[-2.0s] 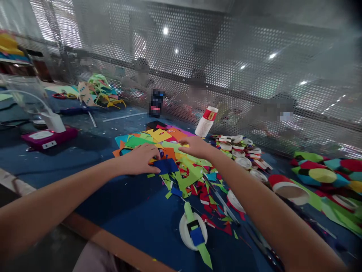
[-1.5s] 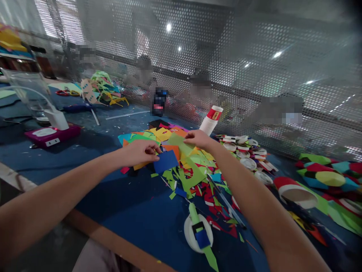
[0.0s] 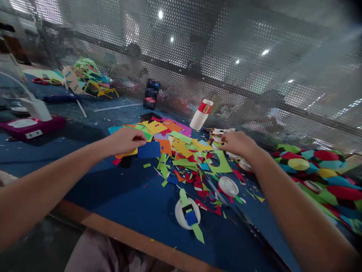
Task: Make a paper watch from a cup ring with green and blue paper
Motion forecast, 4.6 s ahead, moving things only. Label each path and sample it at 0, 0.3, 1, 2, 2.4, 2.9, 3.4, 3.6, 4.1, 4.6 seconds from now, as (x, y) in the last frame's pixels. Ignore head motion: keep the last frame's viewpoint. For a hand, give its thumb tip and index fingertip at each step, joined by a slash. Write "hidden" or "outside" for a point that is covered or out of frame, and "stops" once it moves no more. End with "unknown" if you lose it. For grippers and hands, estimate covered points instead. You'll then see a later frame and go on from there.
green paper sheet with large curved cutout: (184, 161) (183, 160) (187, 142) (205, 231) (197, 220) (197, 220) (229, 146) (226, 138) hidden hidden
light green paper offcut: hidden hidden hidden hidden hidden hidden hidden hidden (192, 152) (187, 140)
left hand: (146, 144)/(145, 140) (147, 145)/(146, 141) (159, 137)/(157, 132) (171, 184)/(180, 194) (164, 185)/(174, 198) (164, 189)/(173, 204) (165, 182)/(173, 194) (165, 182)/(173, 194) (165, 185)/(173, 198) (166, 185)/(174, 199)
right hand: (212, 147)/(216, 147) (185, 170)/(186, 162) (190, 141)/(193, 144) (198, 202)/(202, 205) (192, 195)/(196, 197) (194, 195)/(195, 196) (234, 142)/(235, 147) (231, 135)/(232, 137) (190, 156)/(191, 151) (191, 149)/(194, 146)

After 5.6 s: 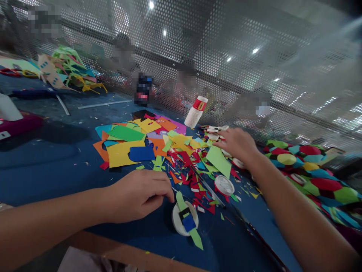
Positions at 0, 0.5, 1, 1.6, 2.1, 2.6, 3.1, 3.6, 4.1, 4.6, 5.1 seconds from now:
yellow paper scrap: (182, 142) (180, 142) (217, 156) (214, 162) stops
light green paper strip: (175, 135) (175, 135) (175, 135) (183, 132) (197, 157) stops
pale yellow paper square: hidden hidden hidden hidden (168, 126) (168, 126) (169, 126) (178, 117) (188, 128) (179, 177) (219, 201)
orange paper piece: hidden hidden hidden (168, 126) hidden hidden hidden (167, 118) (172, 130) stops
left hand: (161, 190)/(171, 204) (162, 196)/(172, 213) (162, 199)/(173, 216) (163, 191)/(173, 207) (163, 198)/(173, 213) (162, 199)/(171, 214) (161, 197)/(170, 212) (160, 195)/(170, 210) (164, 175)/(173, 177) (172, 164)/(165, 140) (201, 174)/(190, 169)
right hand: (211, 141)/(214, 136) (180, 144)/(184, 141) (207, 138)/(209, 136) (184, 136)/(186, 132) (186, 139)/(187, 135) (162, 140)/(163, 138) (163, 140)/(164, 137) (177, 109)/(179, 110) (185, 113)/(191, 116) (190, 202)/(193, 212) (248, 211)/(246, 237)

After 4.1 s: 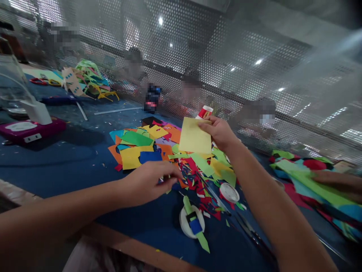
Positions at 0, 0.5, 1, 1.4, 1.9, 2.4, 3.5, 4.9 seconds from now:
white cup ring with green watch strap: (192, 221) (192, 221) (192, 221) hidden hidden hidden hidden (226, 235)
pale yellow paper square: (195, 136) (189, 180) (226, 203) (209, 227) (194, 229) (189, 230) (190, 236) (199, 230)
left hand: (174, 178)/(181, 181) (183, 168)/(175, 147) (210, 178)/(199, 174) (190, 196)/(176, 199) (176, 207)/(162, 203) (177, 205)/(160, 203) (162, 266)/(199, 226) (193, 208)/(186, 170)
right hand: (193, 122)/(198, 125) (200, 203)/(202, 213) (252, 216)/(252, 241) (233, 228)/(233, 249) (218, 229)/(218, 248) (180, 270)/(187, 227) (199, 261)/(198, 222) (251, 243)/(243, 246)

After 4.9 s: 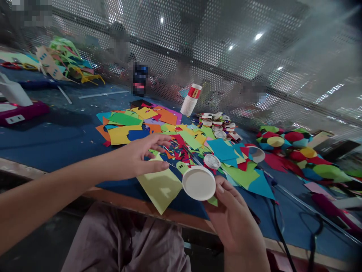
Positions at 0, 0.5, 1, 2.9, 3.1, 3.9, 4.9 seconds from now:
white cup ring with green watch strap: (199, 184) (161, 171) (166, 177) (171, 178) (171, 178) hidden (174, 180)
left hand: (171, 165)/(170, 141) (164, 171)/(170, 156) (166, 173)/(175, 162) (159, 160)/(152, 167) (158, 157)/(150, 166) unknown
right hand: (212, 179)/(211, 188) (188, 163)/(184, 162) (184, 187)/(185, 170) (163, 195)/(161, 179) (164, 193)/(162, 178) (210, 196)/(212, 184) (194, 182)/(188, 185)

